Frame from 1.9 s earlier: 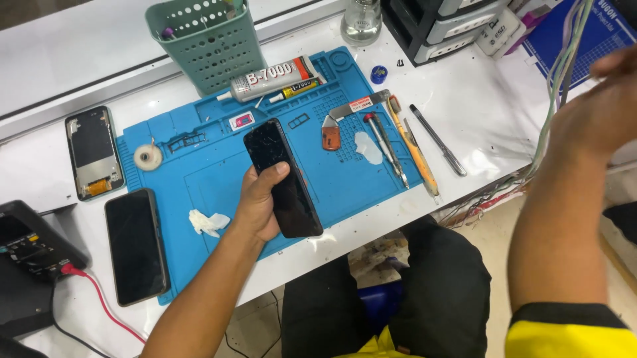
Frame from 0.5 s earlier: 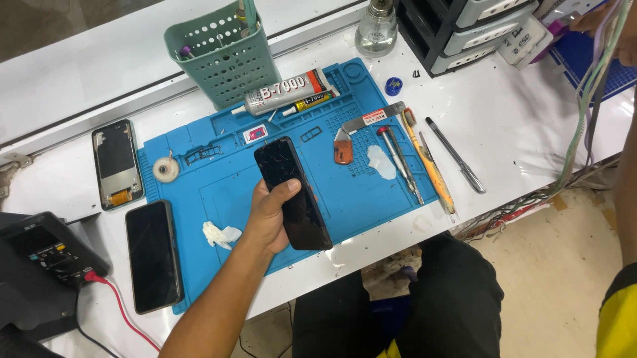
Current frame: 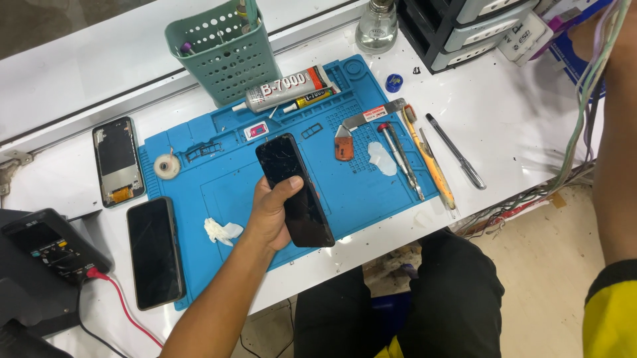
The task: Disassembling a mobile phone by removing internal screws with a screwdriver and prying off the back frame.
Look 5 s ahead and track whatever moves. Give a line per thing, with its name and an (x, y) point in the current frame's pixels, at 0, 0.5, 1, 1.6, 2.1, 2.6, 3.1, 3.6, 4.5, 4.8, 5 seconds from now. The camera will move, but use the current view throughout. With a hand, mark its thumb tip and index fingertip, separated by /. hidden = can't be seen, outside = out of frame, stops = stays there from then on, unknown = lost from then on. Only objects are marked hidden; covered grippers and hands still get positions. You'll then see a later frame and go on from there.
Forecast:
black smartphone with cracked screen: (296, 191) (299, 187) (302, 189) (305, 188) (304, 187) (304, 187) (303, 187) (303, 186) (307, 191) (309, 192) (312, 196)
left hand: (305, 181)/(298, 178) (307, 175)/(303, 165) (316, 174)/(306, 171) (317, 176)/(310, 170) (320, 176)/(313, 169) (318, 173)/(309, 171) (317, 173)/(306, 174) (316, 173)/(307, 175) (319, 177)/(311, 175) (322, 179)/(316, 178) (329, 185)/(322, 180)

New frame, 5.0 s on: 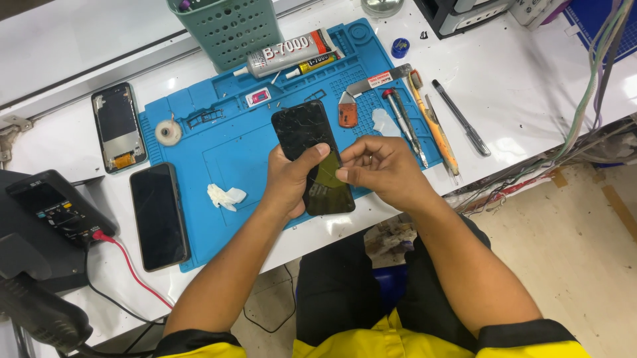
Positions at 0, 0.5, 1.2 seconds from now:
black smartphone with cracked screen: (314, 158) (319, 166) (321, 178)
left hand: (330, 146)/(323, 143) (333, 148)/(325, 154) (332, 159)/(335, 180)
right hand: (340, 174)/(340, 160) (334, 170)/(335, 175) (326, 202)/(331, 188)

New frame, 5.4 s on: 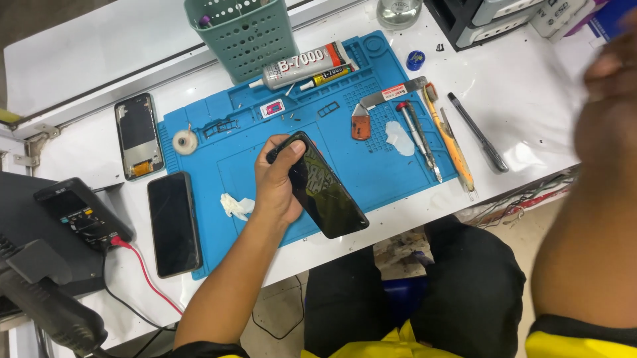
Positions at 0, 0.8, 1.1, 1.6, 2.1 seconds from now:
black smartphone with cracked screen: (317, 185) (327, 189) (329, 191) (332, 198) (330, 210)
left hand: (301, 144)/(291, 147) (322, 145)/(311, 148) (328, 148)/(317, 151) (336, 154)/(327, 156) (334, 163)/(328, 163)
right hand: (598, 83)/(615, 59) (360, 139)/(351, 133) (364, 141)/(356, 135) (360, 150)/(356, 139) (361, 154)/(358, 150)

